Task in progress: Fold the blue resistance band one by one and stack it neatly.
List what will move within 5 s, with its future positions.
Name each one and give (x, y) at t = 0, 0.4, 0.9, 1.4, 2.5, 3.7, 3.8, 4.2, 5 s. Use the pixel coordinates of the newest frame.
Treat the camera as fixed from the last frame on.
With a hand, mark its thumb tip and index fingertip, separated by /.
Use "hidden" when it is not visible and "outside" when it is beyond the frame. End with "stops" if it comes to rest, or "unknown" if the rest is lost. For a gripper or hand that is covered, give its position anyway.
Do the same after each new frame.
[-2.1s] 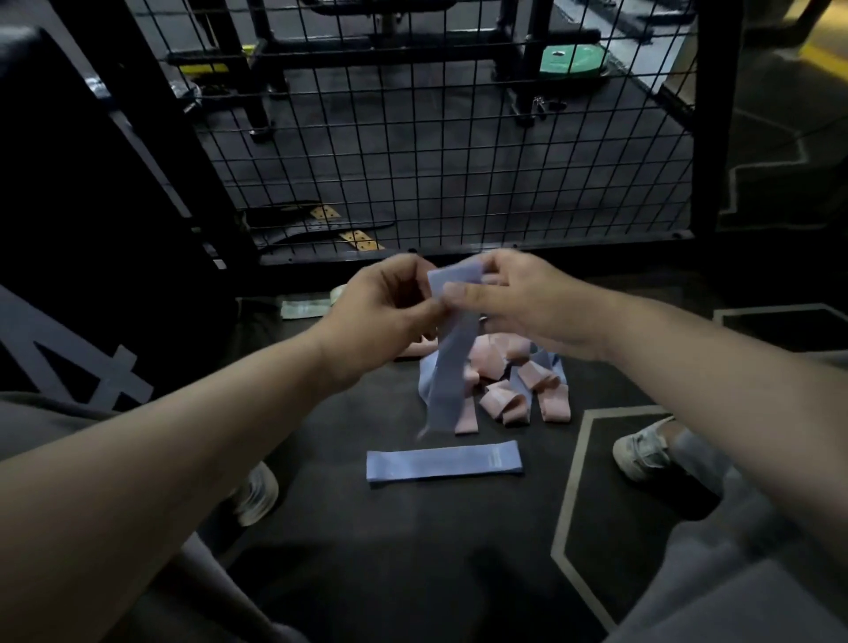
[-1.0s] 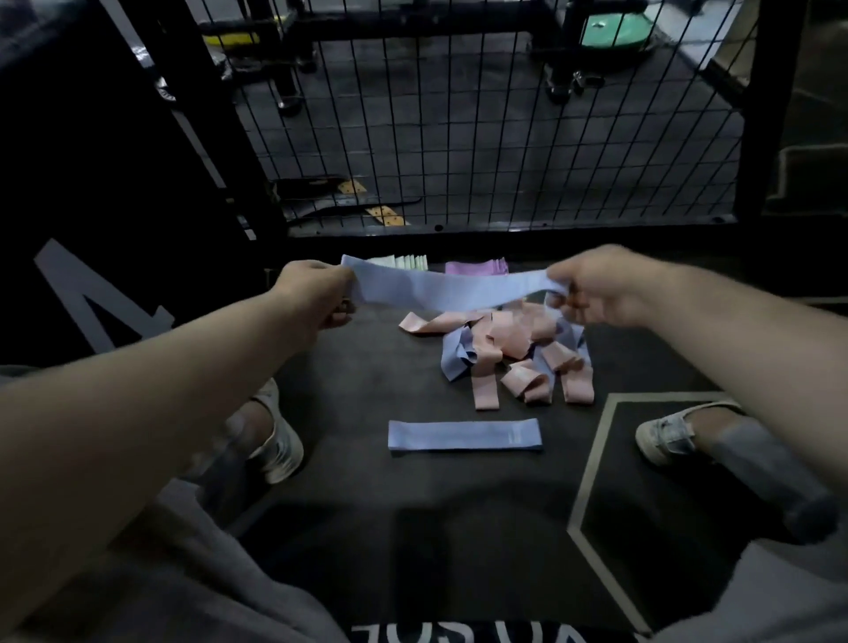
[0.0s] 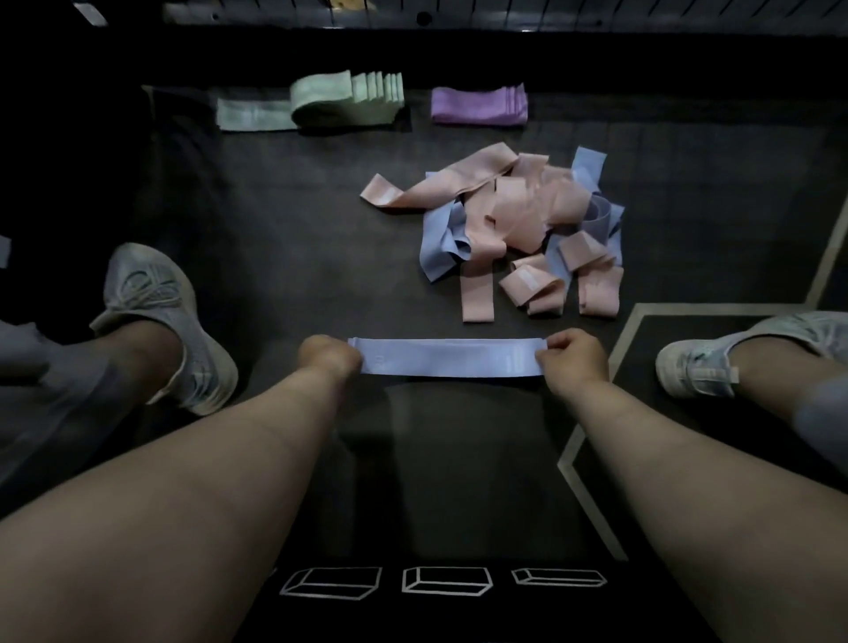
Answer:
blue resistance band: (443, 239) (443, 239) (443, 239) (443, 239) (443, 239) (514, 115) (522, 83) (648, 59) (546, 74)
left hand: (360, 355)/(352, 360) (352, 357)/(349, 354) (392, 373)/(389, 330) (386, 374)/(393, 332) (355, 347)/(342, 344) (493, 61)/(445, 5) outside unknown
right hand: (543, 349)/(545, 342) (539, 343)/(546, 333) (510, 373)/(510, 319) (509, 377)/(510, 320) (531, 346)/(554, 327) outside outside outside unknown

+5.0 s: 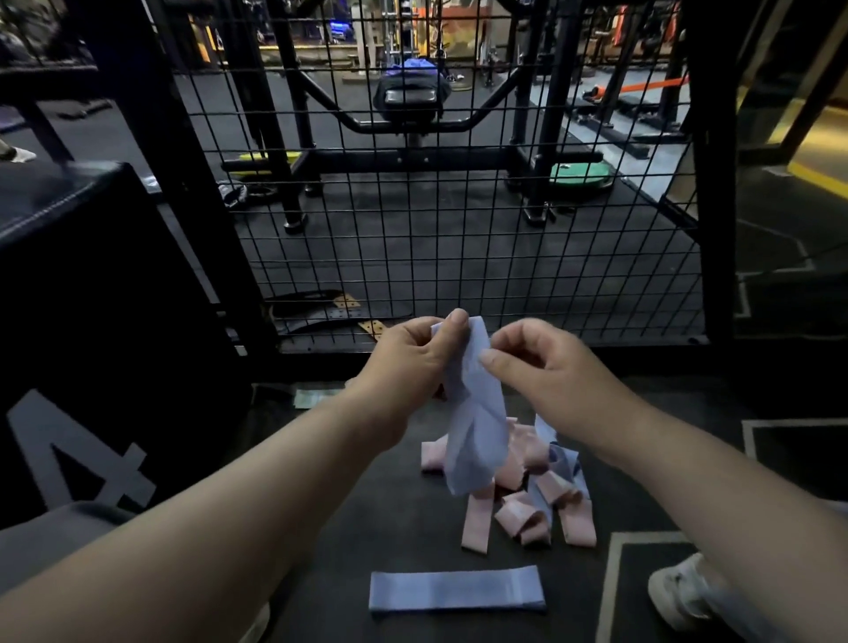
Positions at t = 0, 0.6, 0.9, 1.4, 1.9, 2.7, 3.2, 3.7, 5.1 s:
blue resistance band: (474, 404) (496, 376) (537, 368) (583, 355) (455, 422) (488, 468) (500, 444) (457, 451) (454, 584)
left hand: (463, 314)/(472, 350) (491, 356)/(491, 369) (514, 443)/(520, 414) (464, 431)/(454, 423) (443, 356)/(440, 365) (467, 434)/(474, 403) (460, 528)/(467, 520) (357, 487)/(345, 493) (380, 584)/(371, 582)
right hand: (481, 354)/(484, 354) (516, 323)/(512, 320) (578, 268)/(564, 274) (700, 265)/(691, 264) (569, 352)/(562, 344) (491, 399)/(491, 405) (571, 341)/(557, 355) (566, 407)/(562, 414) (536, 574)/(539, 575)

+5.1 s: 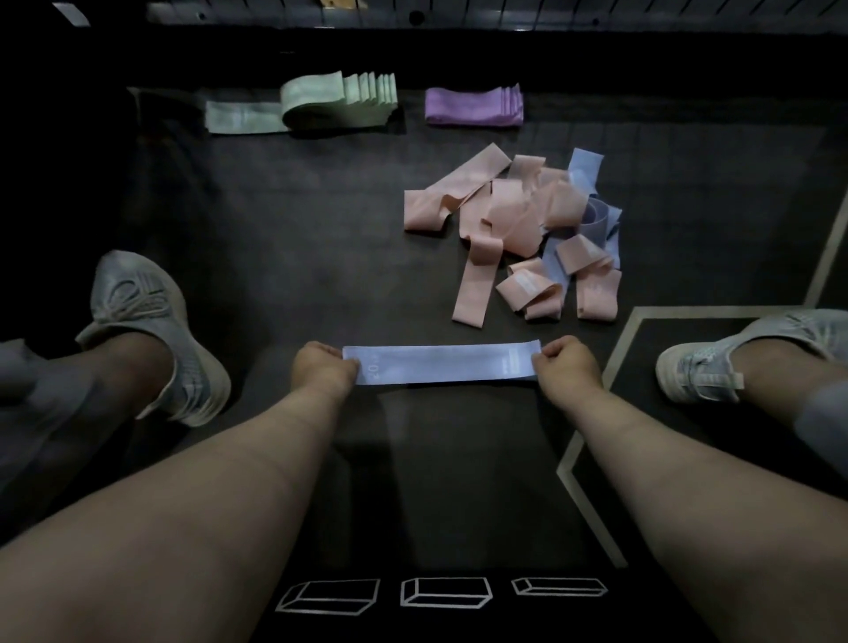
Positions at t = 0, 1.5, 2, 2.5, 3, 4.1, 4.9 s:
blue resistance band: (583, 171) (583, 171) (583, 171) (583, 171) (583, 171) (590, 184) (543, 8)
folded pink resistance band: (530, 289) (530, 289) (530, 289) (530, 289) (530, 289) (499, 253) (482, 272)
left hand: (355, 360)/(344, 358) (379, 370)/(386, 346) (355, 344)/(325, 333) (351, 347)/(346, 349) (374, 330)/(352, 313) (520, 270)/(525, 234) unknown
right hand: (539, 352)/(542, 353) (497, 379)/(483, 336) (545, 345)/(559, 349) (539, 349)/(545, 352) (539, 290)/(543, 267) (546, 202)/(563, 198) unknown

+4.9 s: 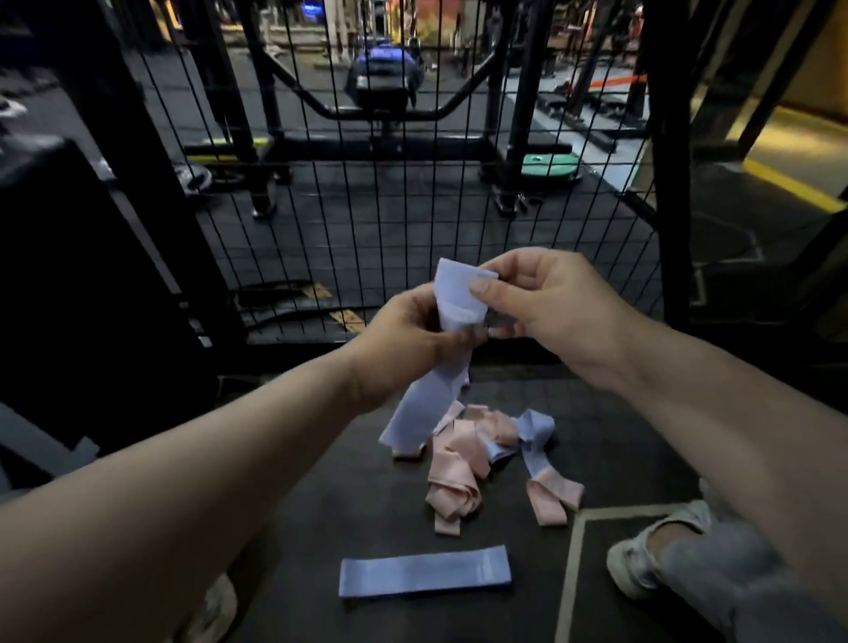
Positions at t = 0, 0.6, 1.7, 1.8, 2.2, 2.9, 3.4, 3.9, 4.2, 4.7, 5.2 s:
blue resistance band: (441, 358) (480, 396) (490, 408) (491, 429) (455, 461) (424, 562) (429, 572) (429, 575) (430, 575) stops
left hand: (479, 334)/(477, 310) (492, 419)/(500, 421) (418, 479)/(415, 482) (397, 474)/(387, 476) (343, 479)/(333, 479) (341, 558)/(341, 561) (346, 575)/(351, 575) (353, 575)/(345, 568) (367, 579)/(359, 547) (377, 587)/(382, 553) (383, 579)/(364, 541)
right hand: (474, 285)/(473, 288) (496, 317)/(484, 324) (568, 315)/(576, 321) (563, 331)/(572, 336) (546, 411)/(556, 419) (505, 547)/(515, 548) (504, 552)/(512, 550) (503, 555)/(515, 552) (485, 589)/(483, 535) (486, 582)/(471, 546) (499, 548)/(516, 541)

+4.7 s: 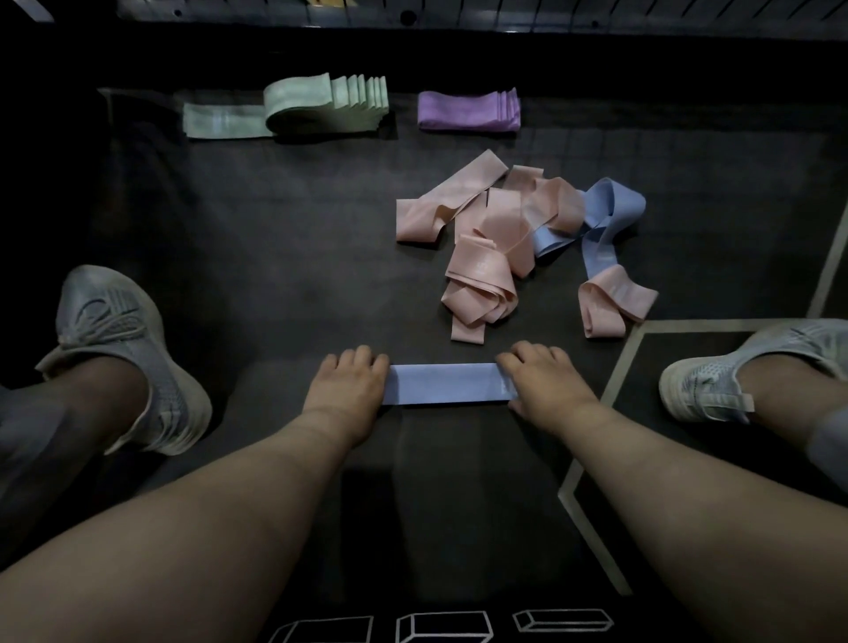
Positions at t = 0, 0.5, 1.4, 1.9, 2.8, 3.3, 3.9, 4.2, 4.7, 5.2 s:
blue resistance band: (608, 216) (608, 216) (608, 216) (608, 216) (608, 216) (608, 208) (610, 211) (614, 223) (674, 149) outside
left hand: (378, 395)/(382, 358) (384, 390)/(359, 345) (340, 365)/(319, 363) (373, 384)/(383, 348) (408, 398)/(398, 352) (485, 310)/(479, 287) (581, 230)/(584, 208) (624, 197)/(633, 173) (669, 135)/(669, 50) unknown
right hand: (510, 398)/(495, 356) (532, 363)/(553, 354) (534, 366)/(551, 360) (492, 397)/(489, 349) (488, 386)/(490, 339) (594, 231)/(597, 217) (614, 229)/(617, 227) (621, 213)/(622, 213) (703, 87)/(707, 64) unknown

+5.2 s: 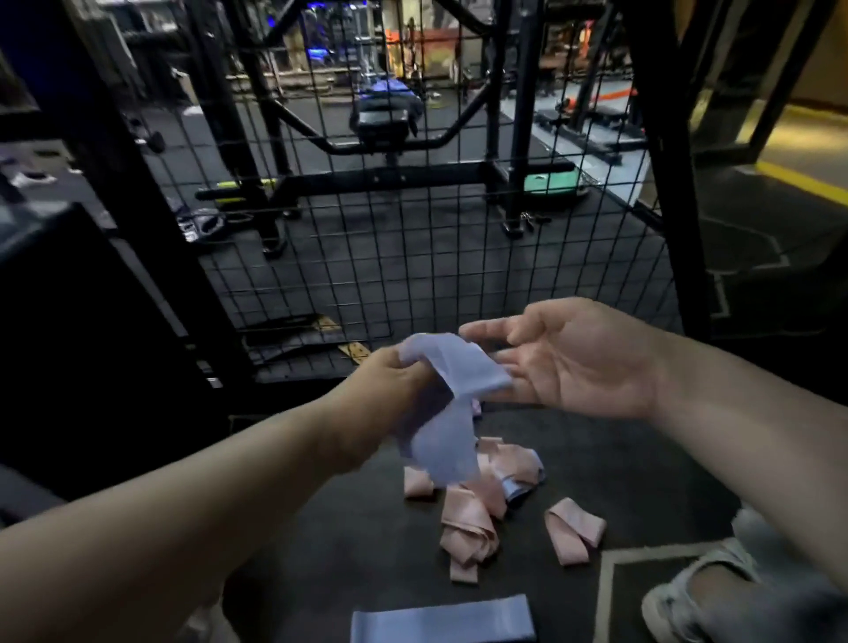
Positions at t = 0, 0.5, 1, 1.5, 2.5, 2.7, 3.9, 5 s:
blue resistance band: (448, 398) (429, 468) (445, 444) (419, 502) (510, 393) (501, 409) (467, 501) (443, 620)
left hand: (461, 365)/(468, 373) (431, 424)/(454, 431) (451, 462)/(475, 468) (451, 493)/(481, 492) (418, 492)/(416, 486) (403, 470)/(396, 464) (382, 421)/(383, 435) (365, 618)/(358, 621)
right hand: (504, 347)/(452, 339) (456, 408)/(441, 371) (479, 342)/(469, 355) (452, 407)/(444, 466) (603, 277)/(591, 295) (595, 304)/(586, 315) (566, 478)/(574, 473) (526, 600)/(534, 599)

